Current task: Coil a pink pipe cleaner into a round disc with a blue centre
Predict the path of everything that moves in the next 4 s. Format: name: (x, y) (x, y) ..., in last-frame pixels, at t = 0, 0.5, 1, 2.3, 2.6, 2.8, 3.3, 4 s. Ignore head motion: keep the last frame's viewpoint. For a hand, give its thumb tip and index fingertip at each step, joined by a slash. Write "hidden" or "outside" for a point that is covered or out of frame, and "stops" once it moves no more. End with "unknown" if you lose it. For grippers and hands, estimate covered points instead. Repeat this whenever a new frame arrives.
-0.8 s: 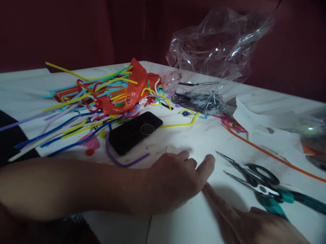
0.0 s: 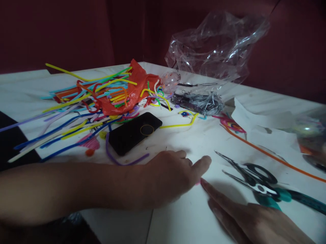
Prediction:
left hand: (187, 176)/(206, 161) (190, 178)/(202, 163) (188, 179)/(203, 165) (194, 189)/(204, 160) (197, 183)/(203, 164) (196, 182)/(203, 162) (188, 180)/(204, 160) (193, 189)/(207, 165)
right hand: (221, 207)/(202, 179) (229, 205)/(203, 189) (227, 205)/(206, 187) unknown

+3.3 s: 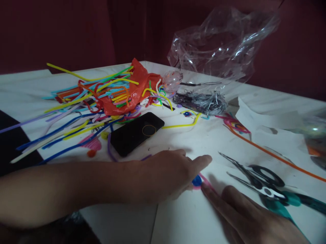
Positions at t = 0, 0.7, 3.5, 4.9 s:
left hand: (192, 183)/(208, 162) (197, 192)/(211, 166) (199, 190)/(208, 164) (187, 175)/(194, 169)
right hand: (234, 215)/(203, 187) (227, 215)/(202, 188) (215, 215)/(201, 188) (216, 198)/(201, 189)

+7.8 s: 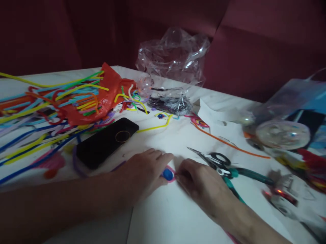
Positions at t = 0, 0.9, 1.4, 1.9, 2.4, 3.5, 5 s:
left hand: (163, 176)/(171, 165) (164, 177)/(172, 154) (164, 190)/(171, 156) (154, 211)/(164, 158) (161, 193)/(168, 159) (170, 233)/(163, 180) (176, 224)/(173, 180)
right hand: (182, 175)/(180, 178) (179, 174)/(181, 179) (180, 174)/(182, 182) (180, 174)/(183, 180) (180, 170)/(184, 181) (178, 172)/(180, 179) (180, 172)/(184, 184)

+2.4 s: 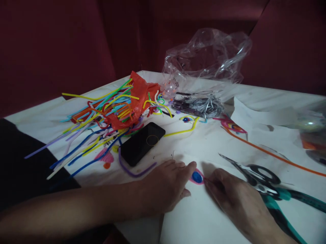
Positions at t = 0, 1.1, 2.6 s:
left hand: (190, 195)/(198, 166) (200, 231)/(192, 183) (205, 226)/(202, 185)

